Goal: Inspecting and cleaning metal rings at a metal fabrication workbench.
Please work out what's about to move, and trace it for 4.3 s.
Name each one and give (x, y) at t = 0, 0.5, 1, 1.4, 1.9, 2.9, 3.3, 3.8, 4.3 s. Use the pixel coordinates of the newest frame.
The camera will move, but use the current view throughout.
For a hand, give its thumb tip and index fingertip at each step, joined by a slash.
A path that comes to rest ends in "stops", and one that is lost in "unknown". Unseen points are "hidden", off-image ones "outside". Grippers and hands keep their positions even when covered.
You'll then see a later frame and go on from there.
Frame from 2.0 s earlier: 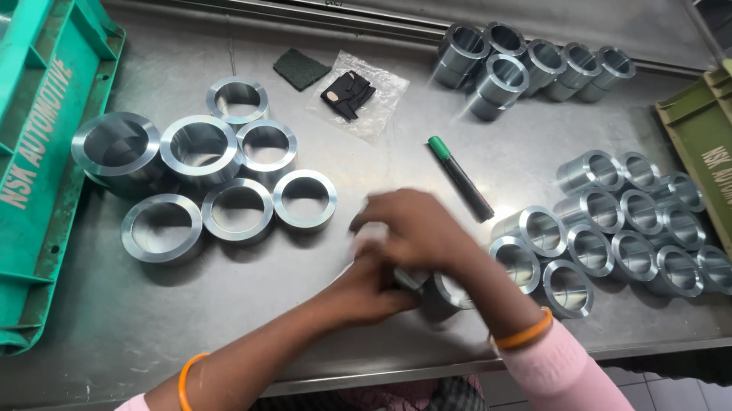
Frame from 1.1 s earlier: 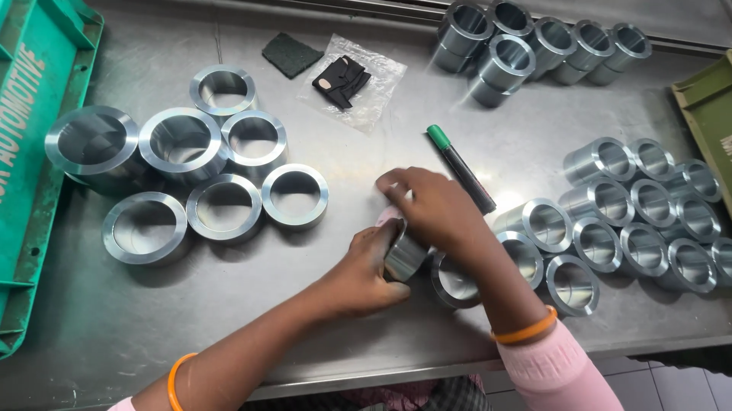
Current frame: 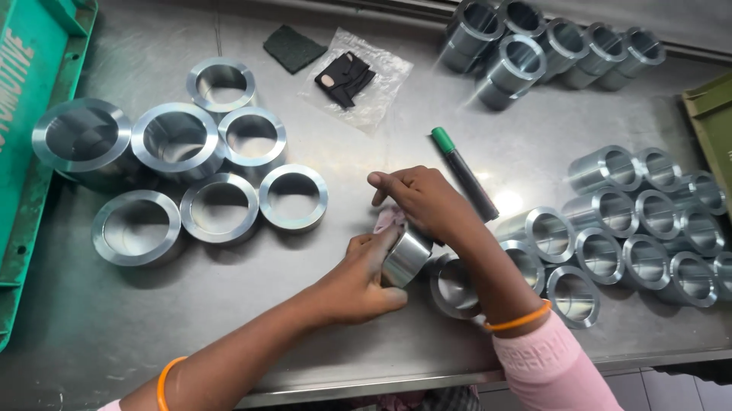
shiny steel ring: (406, 256) (401, 254) (400, 248) (373, 202) (390, 212) (365, 192) (372, 200) (343, 191) (335, 190)
left hand: (401, 297)/(400, 225) (396, 294)/(403, 242) (395, 291)/(394, 227) (384, 242)/(403, 227) (399, 255)/(394, 231) (335, 190)/(351, 198) (351, 196)/(368, 197) (289, 175)/(323, 185) (265, 168)/(330, 156)
right hand: (371, 178)/(381, 208) (373, 165)/(374, 195) (371, 175)/(387, 185) (388, 196)/(363, 190) (373, 216)/(365, 211) (371, 208)/(356, 187) (405, 167)/(370, 190) (357, 229)/(365, 161) (358, 233)/(336, 203)

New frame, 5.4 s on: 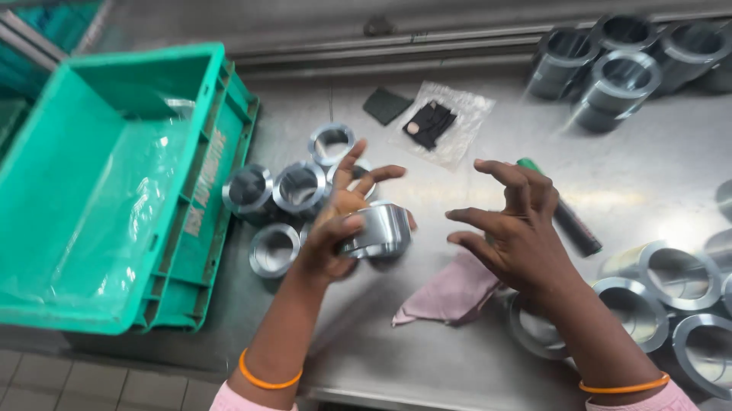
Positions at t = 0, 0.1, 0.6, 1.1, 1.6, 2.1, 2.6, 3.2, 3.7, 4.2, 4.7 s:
shiny steel ring: (376, 232) (376, 189) (327, 125) stops
shiny steel ring: (668, 275) (668, 275) (668, 275) (662, 266) (645, 227) (648, 158) (457, 226) (468, 217) (464, 215) (464, 213) (451, 229)
dark green scouring pad: (511, 222) (511, 222) (511, 222) (511, 222) (511, 222) (511, 222) (511, 222) (511, 222) (511, 222) (511, 222) (488, 204)
left hand: (355, 225)/(376, 145) (394, 192)/(359, 110) (363, 138)/(347, 76) (347, 148)/(341, 104) (336, 204)/(323, 154) (331, 193)/(322, 141) (440, 208)/(455, 224) (464, 249)/(458, 225) (458, 241)/(464, 223) (457, 242)/(462, 218) (459, 254)/(456, 239)
right hand: (450, 247)/(455, 224) (472, 225)/(476, 206) (532, 201)/(544, 184) (629, 221)/(679, 212) (623, 218)/(671, 183) (635, 175)/(652, 124) (475, 216)/(458, 187) (451, 218)/(440, 210) (450, 206)/(456, 173) (451, 214)/(443, 205) (479, 217)/(473, 170)

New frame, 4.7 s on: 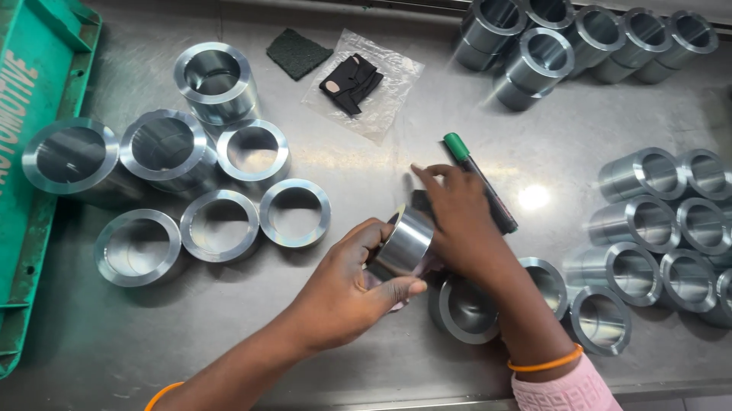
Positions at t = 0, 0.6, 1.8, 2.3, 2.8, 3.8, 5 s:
shiny steel ring: (403, 244) (411, 279) (408, 273) (415, 270) (391, 220) (401, 220) (378, 208)
dark green scouring pad: (423, 202) hidden hidden hidden (440, 210) stops
left hand: (423, 284)/(410, 258) (430, 320)/(423, 262) (414, 306)/(412, 283) (423, 309)/(433, 233) (407, 268)/(407, 246) (411, 269)/(404, 252) (332, 190)/(359, 205)
right hand: (422, 222)/(417, 168) (413, 181)/(385, 207) (345, 250)/(340, 225) (403, 182)/(380, 189) (401, 229)/(378, 207) (385, 231)/(393, 177) (363, 251)/(377, 178)

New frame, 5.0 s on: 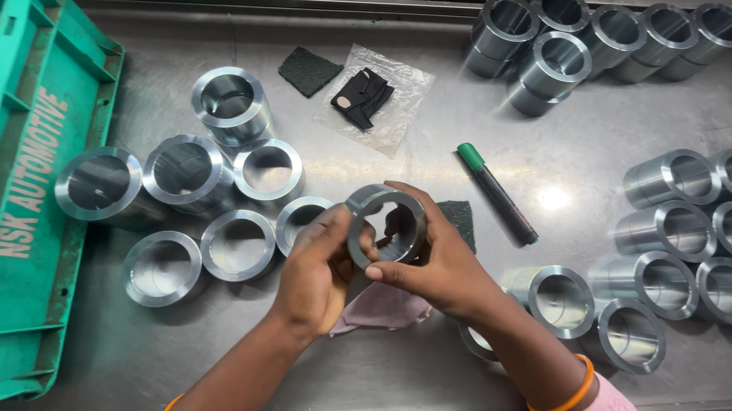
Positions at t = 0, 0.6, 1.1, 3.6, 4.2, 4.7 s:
shiny steel ring: (385, 227) (350, 230) (327, 233) (236, 170) (246, 166) (245, 156)
left hand: (337, 210)/(366, 223) (296, 198)/(358, 191) (271, 194)/(357, 178) (291, 182)/(272, 132) (296, 179)/(276, 130) (294, 169)/(274, 120)
right hand: (370, 274)/(384, 194) (361, 283)/(369, 197) (374, 263)/(364, 210) unknown

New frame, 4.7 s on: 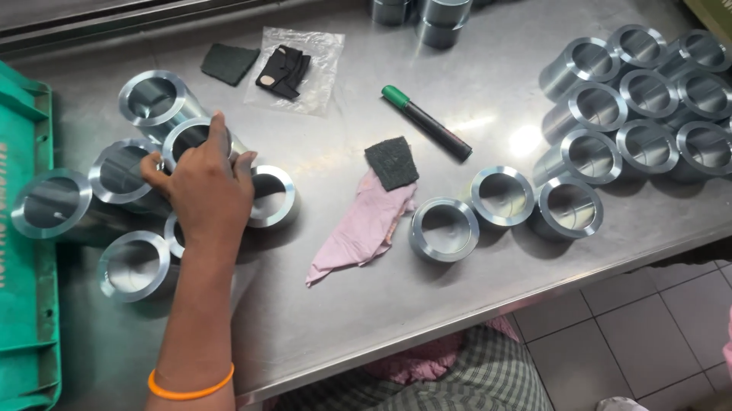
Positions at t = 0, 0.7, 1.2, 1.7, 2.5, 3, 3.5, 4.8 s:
shiny steel ring: (197, 147) (213, 155) (204, 149) (193, 140) (219, 163) stops
shiny steel ring: (444, 229) (444, 229) (444, 229) (444, 229) (444, 229) (454, 236) (451, 190) (360, 176)
left hand: (249, 158)/(218, 118) (260, 165)/(230, 125) (253, 161)/(221, 119) (245, 154)/(210, 111) (263, 174)/(238, 133) (351, 214)/(333, 172) (406, 226)/(364, 162) (372, 211)/(364, 192)
right hand: (672, 163)/(669, 137) (589, 166)/(584, 142) (568, 215)/(566, 191) unknown

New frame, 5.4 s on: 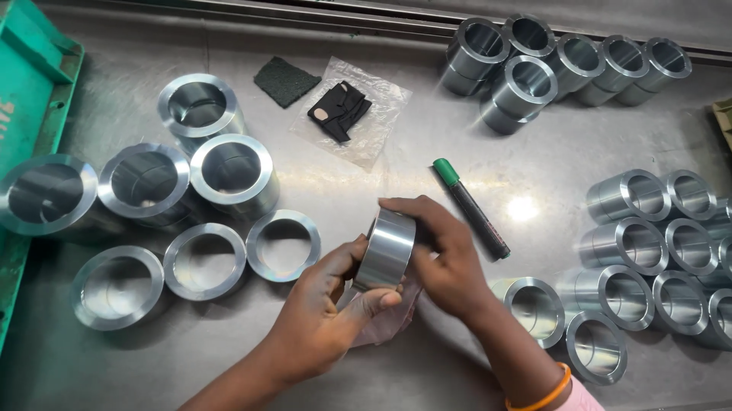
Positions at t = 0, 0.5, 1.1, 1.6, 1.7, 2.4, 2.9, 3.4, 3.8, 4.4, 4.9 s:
shiny steel ring: (387, 251) (400, 296) (392, 298) (397, 294) (404, 308) (404, 321) (422, 302) (417, 293) (420, 295) (412, 291) (413, 277)
dark green scouring pad: hidden hidden (470, 231) (444, 249) (437, 256) hidden hidden hidden hidden hidden hidden
left hand: (395, 301)/(397, 263) (413, 336)/(409, 319) (384, 349)/(401, 321) (420, 345)/(405, 313) (431, 357)/(406, 321) (427, 340)/(430, 295) (433, 342)/(426, 326) (421, 352)/(414, 274) (411, 355)/(417, 290) (417, 348)/(430, 288) (414, 340)/(419, 301)
right hand: (408, 241)/(388, 206) (385, 212)/(382, 195) (501, 157)/(445, 166) (457, 171)/(404, 189) (444, 183)/(396, 197) (364, 293)/(348, 255) (376, 255)/(366, 235) (382, 229)/(384, 209) (399, 228)/(400, 228) (368, 248)/(394, 244) (408, 190)/(400, 218)

